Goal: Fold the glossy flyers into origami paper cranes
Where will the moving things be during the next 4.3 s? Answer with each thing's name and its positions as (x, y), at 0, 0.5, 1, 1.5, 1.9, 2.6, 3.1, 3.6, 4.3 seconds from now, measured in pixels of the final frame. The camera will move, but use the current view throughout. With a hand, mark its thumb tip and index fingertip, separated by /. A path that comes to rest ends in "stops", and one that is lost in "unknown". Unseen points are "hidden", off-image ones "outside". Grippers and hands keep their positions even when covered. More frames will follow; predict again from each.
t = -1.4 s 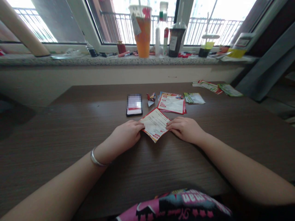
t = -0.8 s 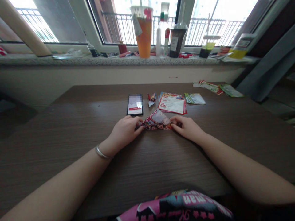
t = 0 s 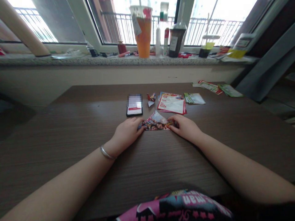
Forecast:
left hand: (144, 127)/(144, 122) (142, 124)/(145, 120) (147, 129)/(150, 129) (149, 139)/(153, 138) (153, 145)/(153, 138) (157, 144)/(153, 140) (151, 133)/(147, 136) (148, 131)/(146, 132) (150, 133)/(147, 133)
right hand: (170, 127)/(168, 122) (174, 123)/(170, 115) (172, 127)/(168, 127) (169, 137)/(166, 136) (168, 137)/(163, 137) (165, 136)/(163, 138) (166, 135)/(165, 133) (167, 132)/(163, 133) (166, 133)/(162, 134)

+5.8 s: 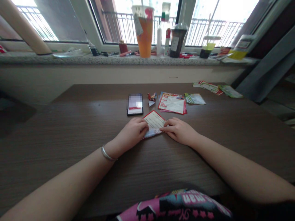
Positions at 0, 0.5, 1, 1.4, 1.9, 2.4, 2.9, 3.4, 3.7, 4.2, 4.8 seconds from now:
left hand: (148, 129)/(148, 132) (151, 134)/(154, 131) (151, 134)/(154, 130) (152, 136)/(157, 129) (154, 138)/(157, 129) (155, 142)/(161, 130) (157, 143)/(162, 131) (158, 143)/(164, 131) stops
right hand: (165, 132)/(159, 131) (166, 131)/(160, 130) (165, 131)/(162, 130) (165, 131)/(162, 130) (166, 130)/(164, 130) (166, 130)/(164, 130) (168, 129)/(164, 130) (167, 131)/(163, 132) (166, 132)/(164, 132) (174, 129)/(172, 130) (181, 127)/(180, 129)

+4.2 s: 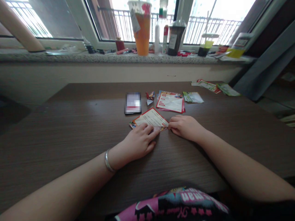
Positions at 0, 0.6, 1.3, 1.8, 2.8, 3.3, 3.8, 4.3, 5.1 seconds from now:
left hand: (156, 143)/(161, 131) (157, 143)/(162, 131) (157, 142)/(161, 132) (155, 142)/(159, 132) (150, 145)/(154, 135) (152, 144)/(156, 136) (148, 142)/(150, 140) (142, 141)/(141, 144) (145, 136)/(149, 134)
right hand: (171, 128)/(169, 129) (179, 126)/(178, 128) (166, 131)/(164, 132) (166, 133)/(164, 133) (166, 132)/(164, 133) (166, 132)/(164, 133) (167, 132)/(164, 133) (167, 132)/(165, 133) (167, 131)/(164, 131)

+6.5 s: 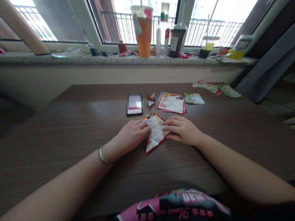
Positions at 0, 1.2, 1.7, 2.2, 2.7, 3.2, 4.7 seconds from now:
red-edged glossy flyer with creases: (155, 131) (160, 129) (163, 127) (165, 126) (166, 125) (167, 125) (169, 124)
left hand: (148, 135)/(150, 132) (149, 135)/(156, 131) (152, 145)/(158, 129) (155, 151)/(162, 131) (155, 152)/(163, 133) (155, 151)/(164, 134) (155, 147)/(164, 138)
right hand: (167, 137)/(163, 131) (167, 140)/(165, 139) (168, 130)/(168, 131) (170, 129)/(171, 129) (172, 126)/(173, 126) (173, 126)/(174, 126) (165, 132)/(167, 131)

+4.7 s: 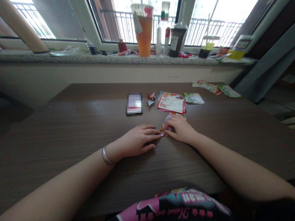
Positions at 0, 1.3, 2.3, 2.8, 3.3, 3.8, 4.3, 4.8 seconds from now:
left hand: (155, 146)/(164, 137) (155, 142)/(161, 138) (150, 142)/(155, 143) (151, 141)/(157, 137) (153, 136)/(155, 138) (152, 140)/(155, 139) (155, 141)/(158, 138) (152, 141)/(156, 139)
right hand: (164, 132)/(167, 131) (163, 130)/(165, 131) (163, 131)/(166, 132) (162, 134)/(165, 131) (161, 139)/(161, 139) (161, 134)/(160, 134) stops

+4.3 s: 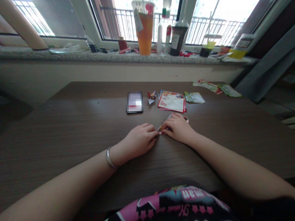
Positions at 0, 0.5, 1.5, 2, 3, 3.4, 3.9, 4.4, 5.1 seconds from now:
red-edged glossy flyer with creases: (169, 123) (169, 123) (169, 123) (170, 124) (162, 124) (160, 122) (159, 121) stops
left hand: (157, 138)/(160, 136) (154, 139)/(158, 136) (151, 139)/(154, 138) (149, 138)/(154, 139) (158, 140)/(158, 140) (159, 139)/(160, 135) (160, 138)/(162, 129) (160, 141)/(161, 128) (159, 140)/(159, 125)
right hand: (161, 131)/(164, 131) (162, 131)/(164, 131) (163, 131)/(164, 131) (163, 131)/(165, 131) (161, 133)/(162, 127) (163, 129)/(164, 125) (162, 130)/(164, 129) (162, 131)/(162, 128) (162, 137)/(161, 137)

